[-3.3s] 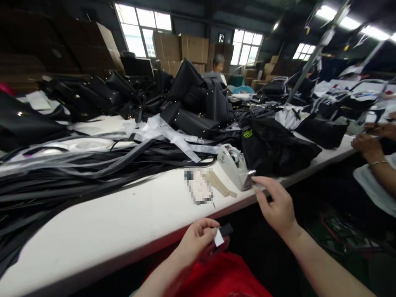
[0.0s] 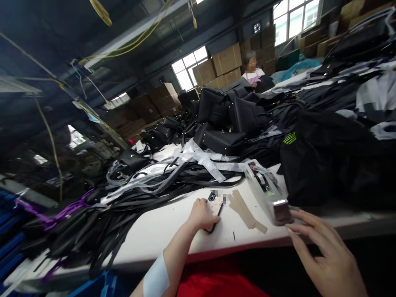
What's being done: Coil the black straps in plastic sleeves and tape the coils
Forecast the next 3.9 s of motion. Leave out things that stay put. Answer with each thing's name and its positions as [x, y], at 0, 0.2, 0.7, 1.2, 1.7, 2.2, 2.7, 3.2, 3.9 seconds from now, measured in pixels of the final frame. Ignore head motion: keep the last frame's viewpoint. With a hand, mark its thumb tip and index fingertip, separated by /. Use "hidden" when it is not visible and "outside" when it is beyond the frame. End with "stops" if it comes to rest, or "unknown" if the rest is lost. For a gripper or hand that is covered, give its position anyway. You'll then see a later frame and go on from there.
phone in pale patterned case: [213, 210] [216, 208] [205, 224] outside outside outside outside outside outside
left hand: [220, 219]/[209, 204] [220, 214]/[205, 206] [210, 233]/[204, 224] outside outside outside outside outside outside
right hand: [294, 234]/[290, 228] [281, 229]/[277, 225] [254, 271]/[248, 270] outside/[164, 296] outside/[170, 286] outside/[169, 289] outside/[168, 284] outside/[168, 289] outside/[164, 282]

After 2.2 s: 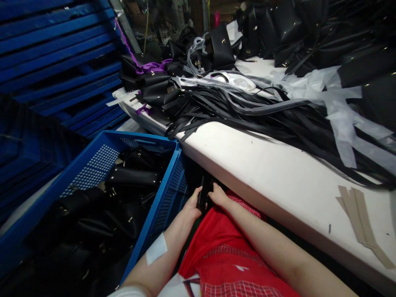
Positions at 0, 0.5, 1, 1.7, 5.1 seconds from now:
phone in pale patterned case: [202, 195] [202, 194] [204, 195] [200, 191] [306, 170]
left hand: [202, 187]/[204, 193] [201, 186]/[204, 193] [203, 186]/[205, 191] [198, 183]/[202, 188] [306, 257]/[304, 250]
right hand: [210, 193]/[208, 183] [209, 194]/[208, 180] [210, 191]/[207, 182] [210, 197]/[208, 178] outside

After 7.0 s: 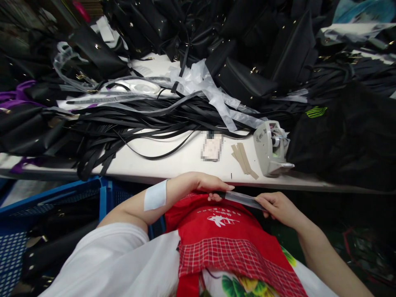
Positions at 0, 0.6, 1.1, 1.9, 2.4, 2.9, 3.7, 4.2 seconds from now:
black strap in plastic sleeve: [243, 200] [271, 192] [305, 189] [264, 180] [254, 180] [245, 179] [257, 175] [247, 154]
left hand: [235, 190]/[224, 201] [271, 190]/[274, 205] [285, 170]/[285, 171] [281, 175]/[276, 171] unknown
right hand: [254, 199]/[260, 212] [267, 191]/[261, 187] [329, 214]/[296, 220] unknown

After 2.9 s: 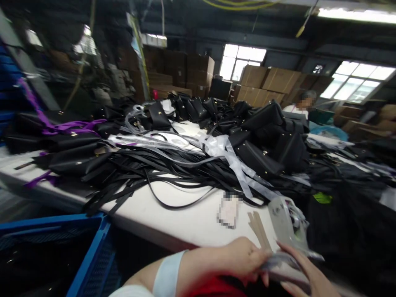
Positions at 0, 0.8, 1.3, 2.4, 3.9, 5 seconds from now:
black strap in plastic sleeve: [277, 262] [292, 259] [279, 228] [261, 219] [254, 254] [245, 287]
left hand: [272, 253]/[267, 287] [280, 259]/[264, 272] [274, 206]/[285, 239] [274, 238]/[261, 232] [259, 241]/[262, 241] [247, 260]/[248, 268]
right hand: [281, 278]/[279, 248] [323, 278]/[311, 277] [337, 262]/[322, 262] [281, 255]/[266, 265] [258, 255]/[254, 257] [266, 230]/[268, 232]

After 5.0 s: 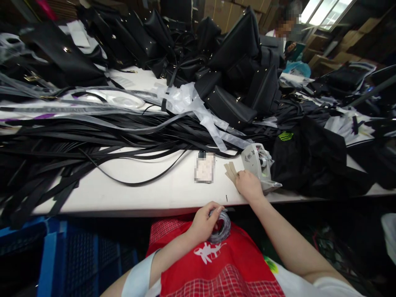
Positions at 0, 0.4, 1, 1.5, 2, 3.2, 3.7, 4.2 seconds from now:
black strap in plastic sleeve: [221, 227] [220, 227] [220, 229] [224, 229] [226, 232] [228, 231] [230, 234] [224, 220]
tan and white paper strip: [236, 176] [237, 176] [242, 240] [236, 236] [238, 224] [234, 221] [238, 221] [230, 210]
left hand: [221, 208]/[223, 212] [220, 209]/[222, 213] [222, 206]/[228, 214] [232, 227]/[230, 214] [227, 206]/[237, 219] [232, 223]/[234, 221] [237, 228]/[238, 226] [224, 217]/[224, 219]
right hand: [237, 177]/[239, 178] [241, 176]/[241, 177] [242, 236]/[245, 245] [243, 240]/[242, 243] [242, 230]/[246, 233] [233, 219]/[236, 226] [232, 215]/[235, 223] [229, 212]/[227, 221]

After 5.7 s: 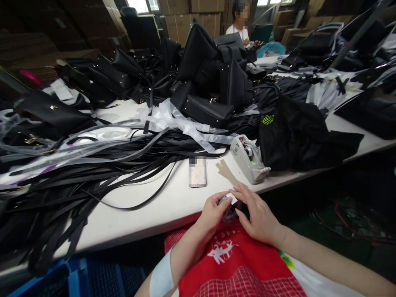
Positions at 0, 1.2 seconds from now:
black strap in plastic sleeve: [230, 208] [229, 200]
right hand: [240, 211]/[237, 187] [267, 181]/[267, 186]

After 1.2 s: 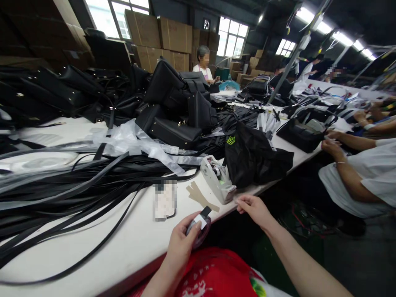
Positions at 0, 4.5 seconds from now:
left hand: [203, 220]/[202, 212] [225, 270]/outside

